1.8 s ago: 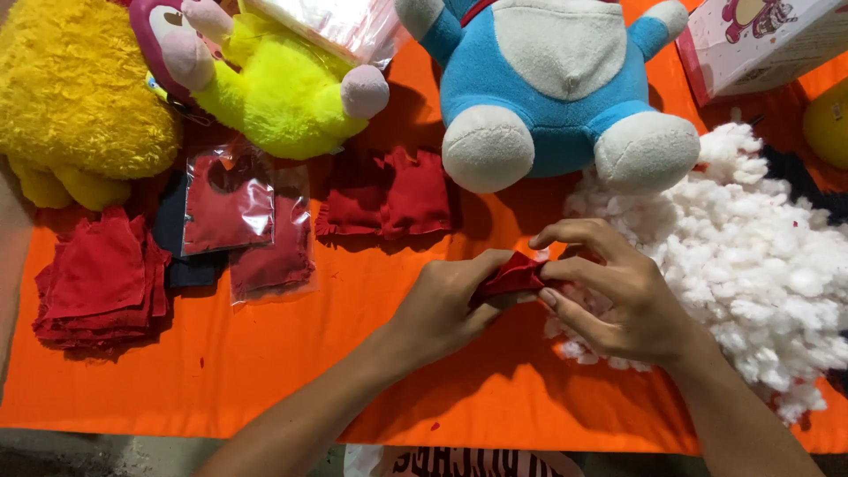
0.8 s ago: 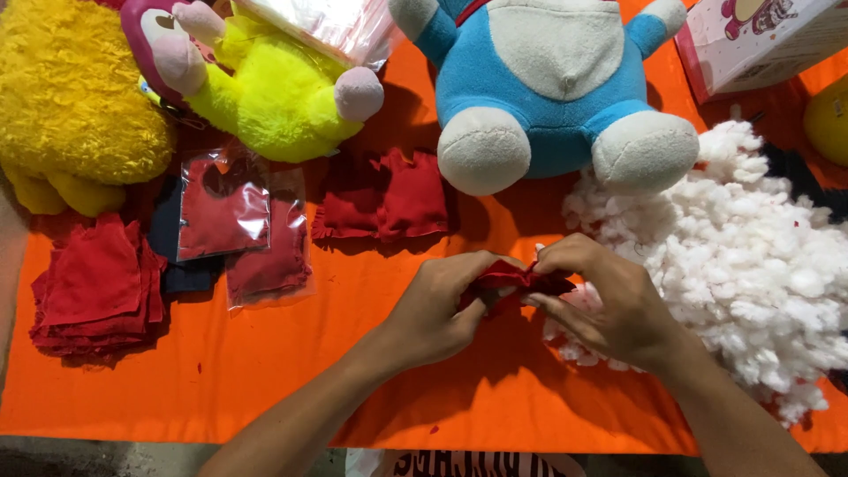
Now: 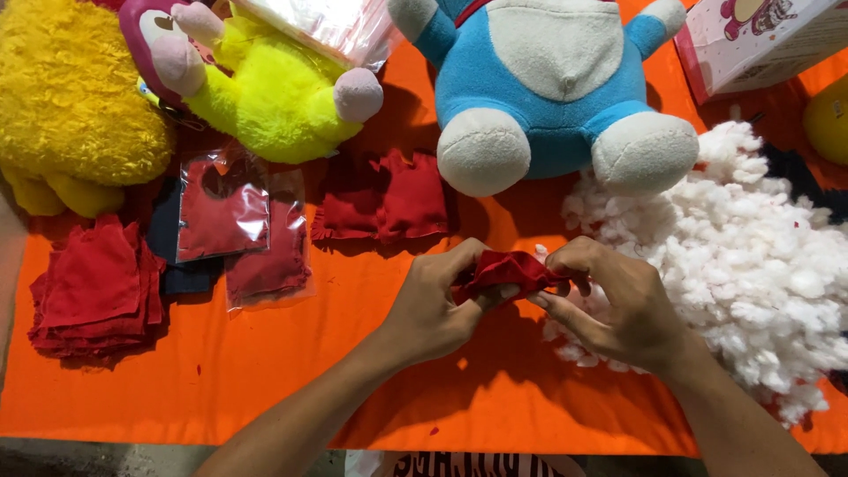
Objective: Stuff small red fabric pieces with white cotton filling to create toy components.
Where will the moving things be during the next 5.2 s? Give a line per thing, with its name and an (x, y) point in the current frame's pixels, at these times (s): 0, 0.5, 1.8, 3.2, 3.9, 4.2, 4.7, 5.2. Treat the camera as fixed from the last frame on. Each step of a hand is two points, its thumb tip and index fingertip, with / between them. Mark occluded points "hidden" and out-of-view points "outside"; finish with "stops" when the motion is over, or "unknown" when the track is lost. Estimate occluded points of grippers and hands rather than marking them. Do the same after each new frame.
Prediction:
red fabric pouch: (506, 273) (504, 272) (501, 265) (495, 263) (495, 260) (492, 258) (499, 265) (506, 268)
left hand: (508, 283)/(502, 281) (499, 282)/(504, 285) (512, 280)/(494, 267) (503, 274)/(491, 271) (502, 271)/(504, 251) (501, 270)/(501, 252) (508, 280)/(507, 259) (512, 282)/(514, 262)
right hand: (538, 292)/(549, 275) (552, 279)/(550, 287) (551, 290)/(545, 270) (534, 283)/(526, 280) (556, 269)/(550, 259) (553, 261)/(554, 251) (551, 249)/(544, 235) (549, 265)/(547, 243)

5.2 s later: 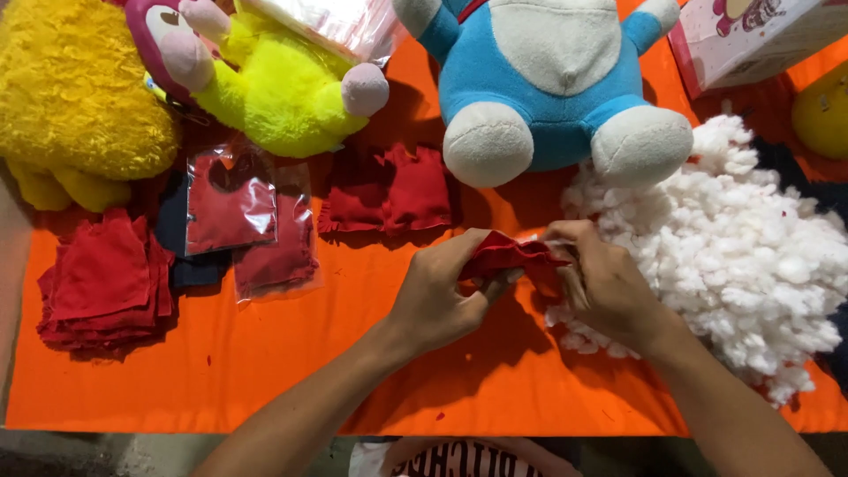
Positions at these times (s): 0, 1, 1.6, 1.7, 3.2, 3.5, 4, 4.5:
red fabric pouch: (506, 257) (503, 267) (508, 276) (512, 280) (499, 271) (497, 270) (504, 275) (510, 275)
left hand: (512, 270)/(514, 251) (515, 286)/(514, 259) (517, 288)/(514, 287) (521, 291)/(514, 292) (521, 288)/(518, 263) (508, 285)/(512, 259) (506, 294)/(525, 259) (522, 301)/(522, 267)
right hand: (547, 255)/(545, 233) (552, 277)/(537, 259) (529, 301)/(524, 281) (524, 303)/(528, 293) (542, 278)/(537, 260) (534, 292)/(518, 260) (552, 300)/(529, 290) (549, 280)/(558, 260)

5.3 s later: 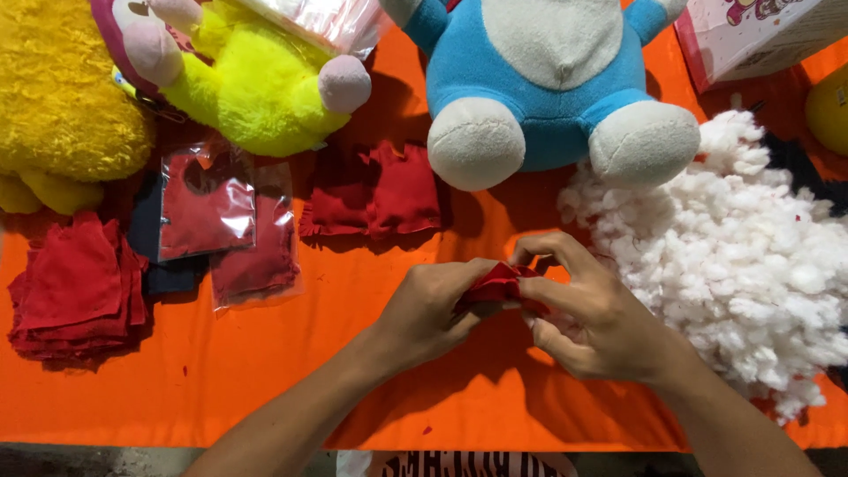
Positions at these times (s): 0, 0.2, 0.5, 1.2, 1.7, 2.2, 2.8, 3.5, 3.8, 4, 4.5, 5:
red fabric pouch: (493, 286) (496, 282) (496, 281) (502, 288) (497, 285) (504, 281) (508, 286) (505, 291) (502, 287) (509, 286) (512, 302) (513, 290)
left hand: (506, 299)/(511, 280) (515, 304)/(520, 266) (494, 294)/(509, 264) (506, 304)/(519, 271) (496, 301)/(511, 280) (512, 291)/(515, 287) (519, 309)/(516, 291) (516, 308)/(504, 307) (518, 301)/(534, 291) (512, 295)/(541, 273) (521, 307)/(547, 284) (513, 298)/(535, 273)
right hand: (528, 316)/(519, 303) (532, 297)/(530, 281) (539, 291)/(529, 273) (538, 310)/(549, 296) (520, 327)/(524, 299) (530, 309)/(528, 295) (528, 319)/(515, 308) (526, 320)/(514, 308) (523, 315)/(507, 306) (533, 312)/(521, 290) (512, 330)/(503, 325) (523, 316)/(533, 293)

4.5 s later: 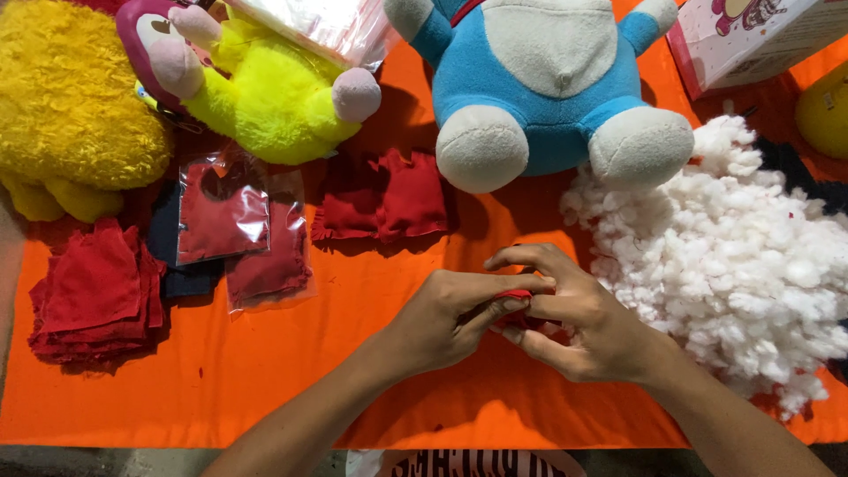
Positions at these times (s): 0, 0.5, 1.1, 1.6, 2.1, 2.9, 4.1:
red fabric pouch: (511, 299) (512, 287) (497, 275) (489, 260) (492, 265) (496, 273) (492, 278)
left hand: (520, 303)/(545, 281) (513, 294)/(534, 270) (506, 290)/(523, 259) (491, 269)/(483, 276) (490, 274)/(485, 282) (498, 282)/(503, 264) (501, 294)/(510, 268)
right hand: (512, 327)/(504, 322) (522, 313)/(532, 290) (524, 304)/(520, 275) (574, 271)/(556, 205) (567, 257)/(559, 222) (554, 259)/(540, 249) (529, 303)/(514, 256)

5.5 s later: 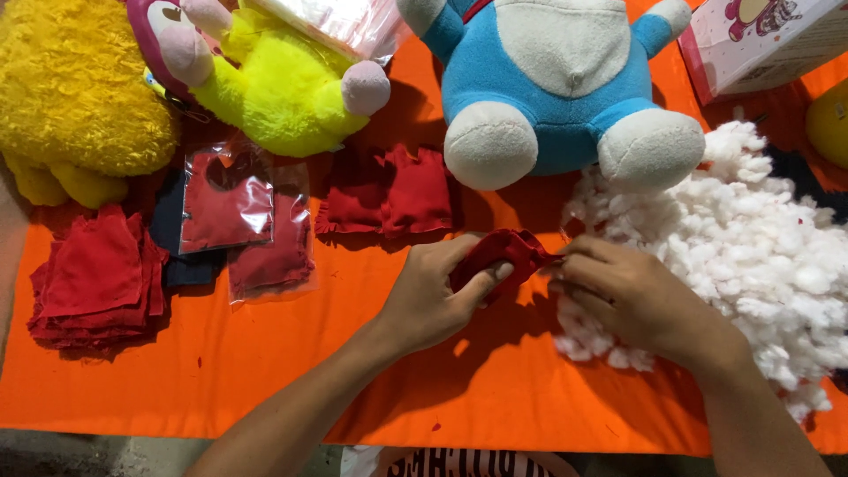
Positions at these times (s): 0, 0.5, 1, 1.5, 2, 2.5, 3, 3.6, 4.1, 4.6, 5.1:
red fabric pouch: (504, 258) (502, 260) (507, 272) (508, 283) (507, 282) (507, 280) (511, 285) (509, 267) stops
left hand: (505, 266)/(502, 263) (503, 269)/(505, 258) (510, 283)/(514, 267) (520, 294)/(532, 272) (520, 294)/(528, 275) (515, 287)/(523, 273) (515, 295)/(528, 278) (509, 271)/(509, 261) (508, 271)/(505, 265) (505, 272)/(510, 271) (507, 271)/(513, 269)
right hand: (561, 295)/(564, 288) (567, 270)/(550, 252) (552, 270)/(573, 240) (540, 309)/(525, 291) (537, 309)/(529, 292) (548, 300)/(534, 274) (534, 319)/(522, 295) (564, 323)/(545, 290) (557, 286)/(544, 251) (550, 273)/(549, 261) (563, 273)/(560, 278)

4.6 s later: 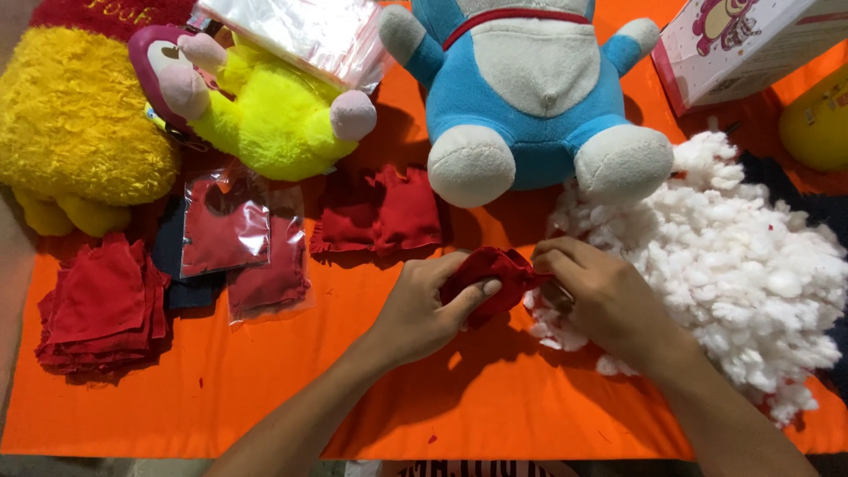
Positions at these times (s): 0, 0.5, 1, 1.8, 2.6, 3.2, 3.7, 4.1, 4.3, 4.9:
red fabric pouch: (493, 280) (494, 279) (493, 274) (498, 276) (497, 279) (492, 291) (500, 294) stops
left hand: (490, 280)/(495, 279) (492, 280)/(498, 277) (494, 279)/(495, 269) (496, 278)/(495, 271) (495, 286)/(494, 275) (505, 299)/(513, 279) (508, 305)/(520, 283) (508, 303)/(518, 285) (505, 305)/(518, 287) (508, 303)/(515, 292)
right hand: (537, 280)/(536, 269) (550, 280)/(547, 285) (554, 296)/(541, 277) (564, 321)/(541, 300) (561, 261)/(580, 227) (526, 311)/(502, 282) (524, 317)/(513, 300) (528, 313)/(513, 292) (517, 332)/(500, 307) (545, 312)/(520, 290)

